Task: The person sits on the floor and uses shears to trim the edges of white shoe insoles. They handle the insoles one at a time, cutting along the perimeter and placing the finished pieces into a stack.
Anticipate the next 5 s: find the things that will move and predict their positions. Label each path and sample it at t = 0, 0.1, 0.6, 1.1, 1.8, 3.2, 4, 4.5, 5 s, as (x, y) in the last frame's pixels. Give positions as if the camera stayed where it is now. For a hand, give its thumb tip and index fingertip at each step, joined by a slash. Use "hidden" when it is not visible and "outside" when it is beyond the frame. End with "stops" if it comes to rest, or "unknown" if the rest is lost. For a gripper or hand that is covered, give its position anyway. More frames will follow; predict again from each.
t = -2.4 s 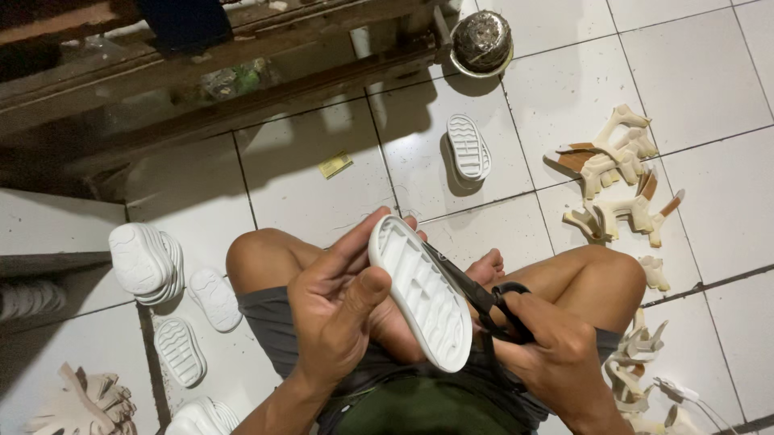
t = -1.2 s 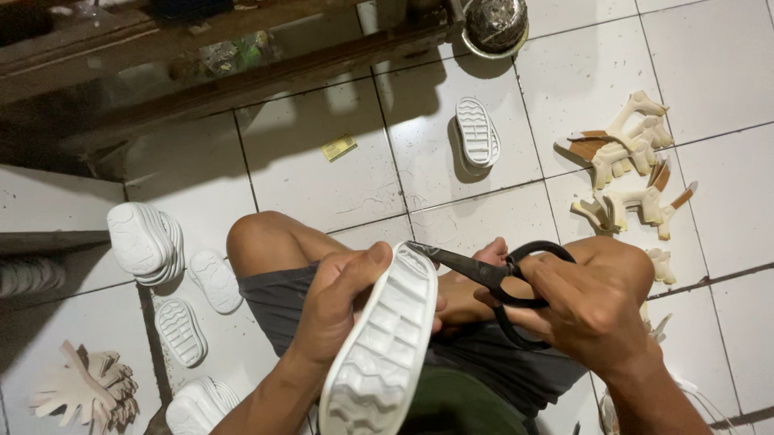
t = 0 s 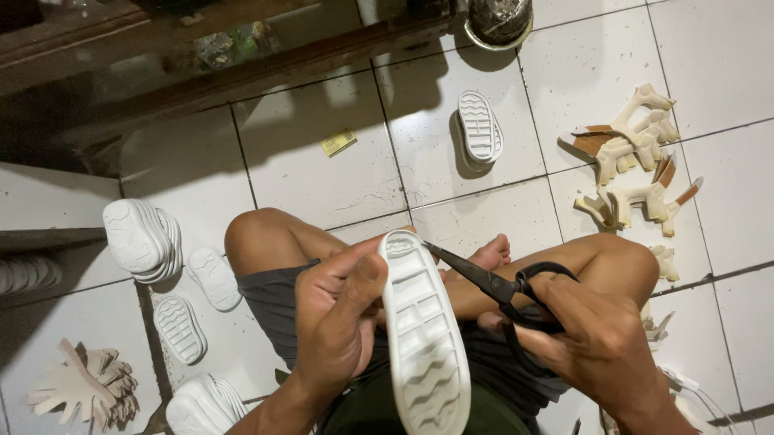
black shears: (503, 291) (504, 292) (509, 288) (506, 283) (508, 221) (465, 296) (491, 258) (476, 294) (470, 288)
white ribbed insole: (424, 336) (427, 337) (418, 335) (420, 337) (393, 296) (397, 282) (428, 282) (422, 284) (423, 309)
left hand: (369, 264)/(407, 238) (374, 262)/(410, 235) (364, 258)/(415, 245) (381, 253)/(430, 258) (459, 323)/(442, 262) (421, 361)/(424, 276) (384, 288)/(395, 206) (385, 292)/(382, 214) (382, 296)/(392, 235)
right hand: (510, 317)/(535, 290) (503, 323)/(533, 292) (520, 315)/(542, 284) (517, 319)/(547, 294) (482, 268)/(468, 268) (475, 331)/(489, 301) (480, 304)/(464, 302) (489, 329)/(502, 296) (484, 317)/(497, 290)

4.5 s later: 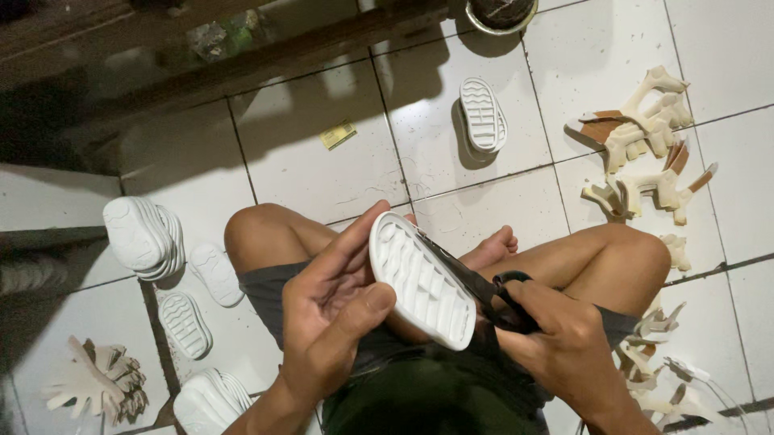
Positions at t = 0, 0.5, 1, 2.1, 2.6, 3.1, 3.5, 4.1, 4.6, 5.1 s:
black shears: (480, 289) (474, 283) (480, 283) (499, 262) (484, 275) (489, 293) (481, 292) (486, 279) (527, 198) (511, 172)
white ribbed insole: (422, 282) (424, 307) (407, 340) (404, 318) (338, 263) (367, 281) (397, 287) (388, 267) (474, 180) (486, 115)
left hand: (383, 292)/(380, 209) (381, 294)/(392, 230) (372, 282)/(414, 256) (406, 250)/(436, 269) (396, 295)/(363, 212) (425, 336)/(400, 246) (426, 345)/(420, 265) (391, 262)/(412, 253) (425, 178)/(432, 175) (496, 89)/(456, 68)
right hand: (493, 324)/(507, 290) (488, 312)/(501, 285) (493, 311)/(514, 288) (485, 299)/(470, 287) (467, 321)/(469, 284) (481, 336)/(517, 301) (484, 327)/(512, 304) (466, 309)/(470, 280) (497, 192)/(489, 195) (489, 147)/(483, 153)

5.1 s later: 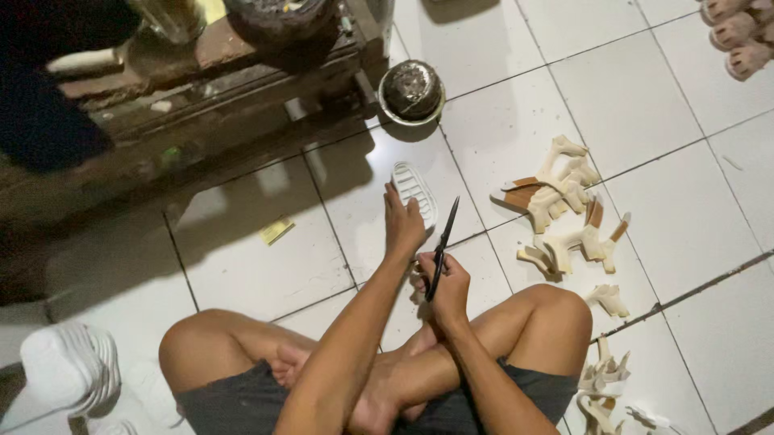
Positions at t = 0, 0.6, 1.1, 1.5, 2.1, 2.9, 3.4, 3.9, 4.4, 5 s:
black shears: (440, 251) (378, 287) (393, 303) (404, 329) (437, 374) (423, 356) (422, 353) (427, 316) (436, 380) (427, 379)
white ribbed insole: (151, 393) (151, 393) (134, 398) (349, 343) (331, 342) (366, 384) (344, 426) (359, 398) (268, 387) (327, 375)
left hand: (417, 174)/(381, 157) (177, 365)/(141, 353) (120, 393)/(93, 383) (313, 336)/(309, 295) (276, 359)/(278, 272) (334, 389)/(337, 316) (305, 385)/(355, 351) outside/(360, 358) outside/(287, 341) outside/(344, 350)
right hand: (415, 231)/(413, 235) (351, 295)/(357, 289) (368, 309)/(373, 312) (383, 347)/(389, 338) (430, 427)/(456, 376) (438, 389)/(443, 358) (424, 386)/(443, 363) (411, 359)/(404, 358) (432, 434)/(460, 378) (436, 412)/(456, 389)

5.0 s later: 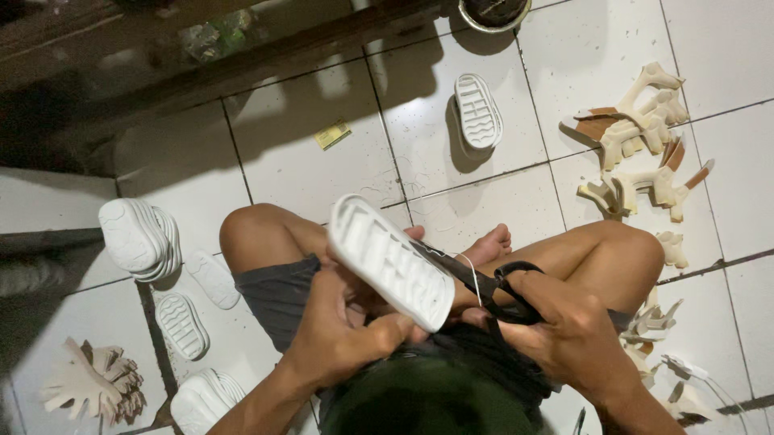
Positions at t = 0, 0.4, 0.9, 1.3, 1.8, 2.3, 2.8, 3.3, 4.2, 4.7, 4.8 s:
black shears: (481, 285) (455, 273) (493, 239) (473, 273) (479, 277) (486, 276) (475, 271) (491, 298) (471, 264) (470, 268) (464, 268)
white ribbed insole: (391, 262) (397, 288) (434, 269) (414, 277) (428, 310) (365, 343) (345, 274) (343, 300) (396, 256) (397, 288) (403, 294)
left hand: (402, 324)/(408, 241) (404, 358)/(425, 302) (396, 290)/(400, 200) (377, 257)/(373, 202) (389, 272)/(397, 223) (410, 241)/(434, 273) (405, 305)/(387, 230) (410, 330)/(373, 229) (417, 279)/(419, 237) (365, 235)/(421, 246) (366, 240)/(420, 235)
right hand: (487, 316)/(511, 297) (469, 303)/(484, 274) (476, 294)/(455, 285) (488, 313)/(500, 272) (497, 309)/(511, 291) (464, 312)/(467, 282) (465, 312)/(466, 295) (478, 338)/(514, 310) (452, 298)/(448, 284) (458, 302)/(482, 264) (473, 297)/(493, 259)

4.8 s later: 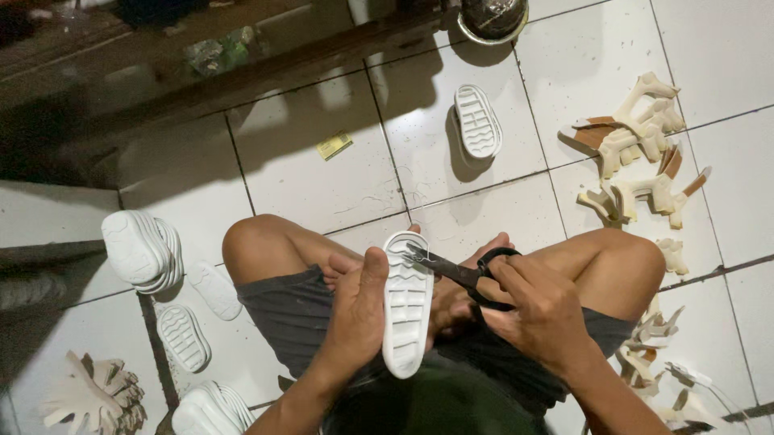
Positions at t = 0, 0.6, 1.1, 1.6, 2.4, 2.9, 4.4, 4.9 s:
black shears: (467, 277) (473, 283) (475, 273) (518, 175) (471, 210) (457, 268) (471, 288) (473, 279)
white ribbed insole: (406, 303) (425, 272) (439, 266) (486, 124) stops
white ribbed insole: (183, 337) (183, 337) (183, 337) (183, 337) (157, 344) (224, 282) (401, 301) (419, 325)
left hand: (369, 250)/(423, 244) (370, 237)/(421, 222) (400, 245)/(420, 215) (312, 247)/(320, 231) (210, 334)/(172, 334) (217, 287)/(178, 255) (365, 279)/(364, 212) (372, 280)/(385, 232)
right hand: (476, 306)/(495, 268) (461, 305)/(450, 311) (466, 293)/(451, 302) (497, 162)/(483, 174) (450, 217)/(455, 232) (446, 283)/(449, 287) (479, 316)/(495, 294) (486, 309)/(511, 292)

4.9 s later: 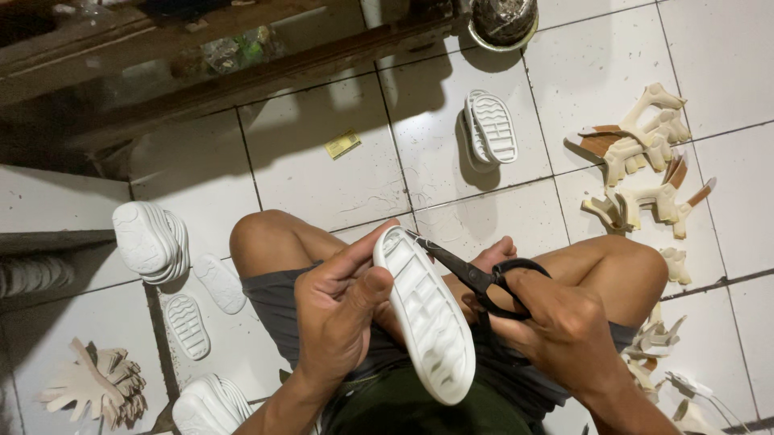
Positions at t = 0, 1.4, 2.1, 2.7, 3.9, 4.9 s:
black shears: (476, 279) (489, 282) (491, 299) (451, 298) (469, 286) (472, 285)
white ribbed insole: (424, 314) (338, 267) (359, 259) (392, 314) (424, 291) (377, 324)
left hand: (378, 274)/(391, 229) (413, 299)/(401, 236) (411, 324)/(397, 256) (390, 405)/(428, 325) (393, 296)/(391, 231) (339, 254)/(400, 268)
right hand: (489, 309)/(514, 292) (474, 325)/(481, 280) (484, 336)/(524, 321) (473, 329)/(484, 300) (484, 319)/(494, 289) (464, 319)/(488, 281)

